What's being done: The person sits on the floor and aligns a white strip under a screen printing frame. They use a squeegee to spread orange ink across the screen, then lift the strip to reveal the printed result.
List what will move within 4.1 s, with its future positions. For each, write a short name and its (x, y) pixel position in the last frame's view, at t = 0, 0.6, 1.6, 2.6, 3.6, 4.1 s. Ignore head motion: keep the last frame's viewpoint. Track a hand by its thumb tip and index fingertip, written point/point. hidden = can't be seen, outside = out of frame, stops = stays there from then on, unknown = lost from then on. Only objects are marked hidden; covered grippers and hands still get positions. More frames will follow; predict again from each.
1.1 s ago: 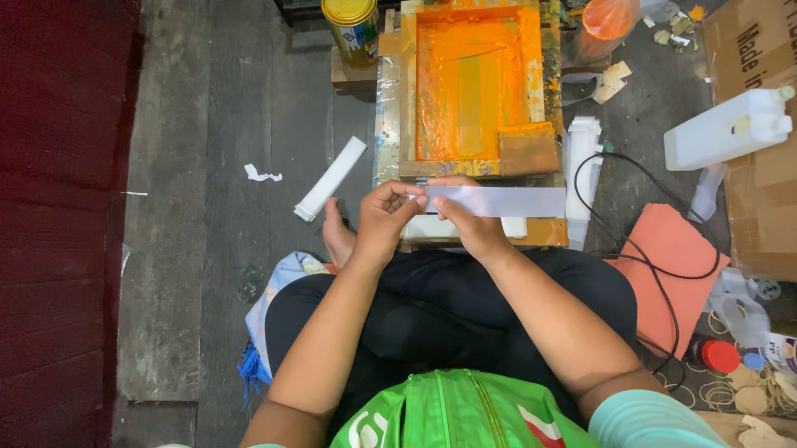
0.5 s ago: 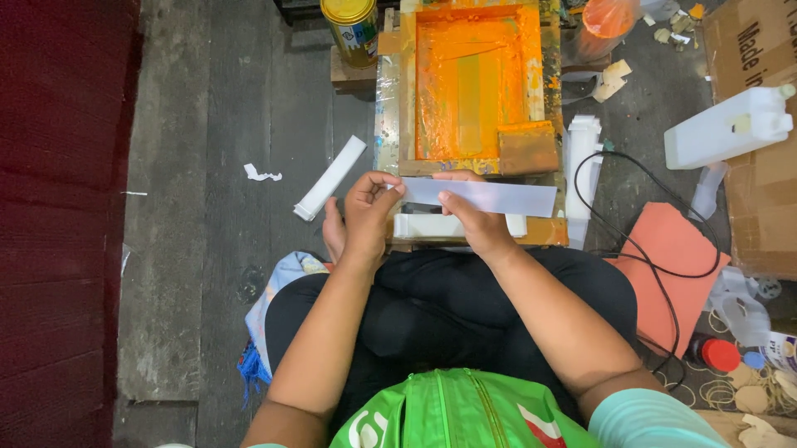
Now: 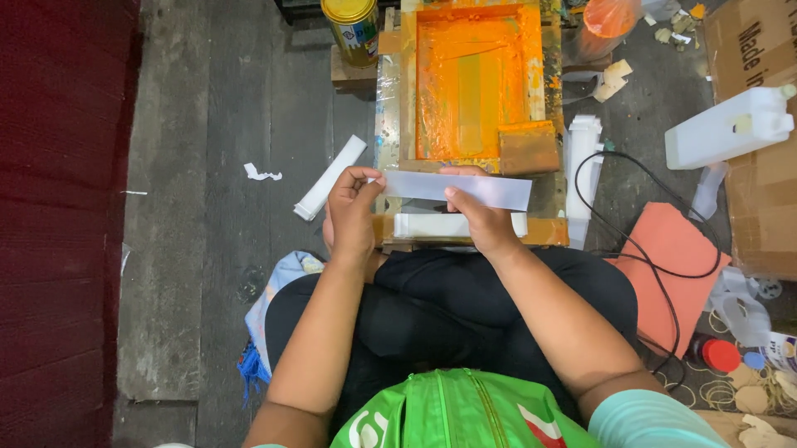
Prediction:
translucent white strip: (457, 189) (430, 180) (413, 174) (413, 175) (386, 191) (382, 196)
left hand: (385, 181)/(381, 175) (363, 173)/(358, 169) (346, 164)/(333, 160) (343, 166)/(324, 152) (435, 197)/(438, 173) (435, 193)/(443, 188)
right hand: (446, 190)/(441, 173) (455, 185)/(454, 163) (473, 177)/(461, 155) (475, 176)/(463, 159) (447, 189)/(436, 173) (443, 193)/(431, 178)

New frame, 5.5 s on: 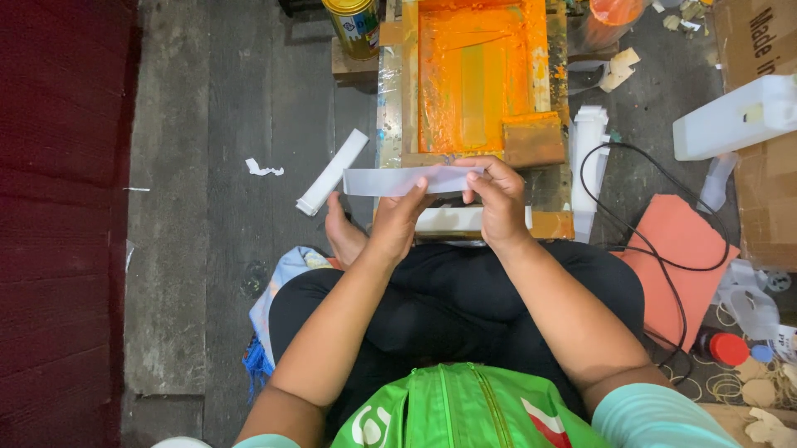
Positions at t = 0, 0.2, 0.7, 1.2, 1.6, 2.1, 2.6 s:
translucent white strip: (416, 180) (415, 177) (418, 168) (419, 164) (419, 164) (424, 166) (425, 165)
left hand: (426, 181)/(427, 162) (423, 177)/(425, 162) (398, 164)/(406, 151) (364, 157)/(375, 139) (354, 152)/(360, 136) (370, 156)/(367, 145) (373, 158)/(369, 152)
right hand: (468, 176)/(456, 160) (472, 173)/(461, 157) (483, 168)/(474, 151) (486, 166)/(477, 149) (487, 164)/(478, 149) (491, 160)/(479, 141) (457, 171)/(464, 175)

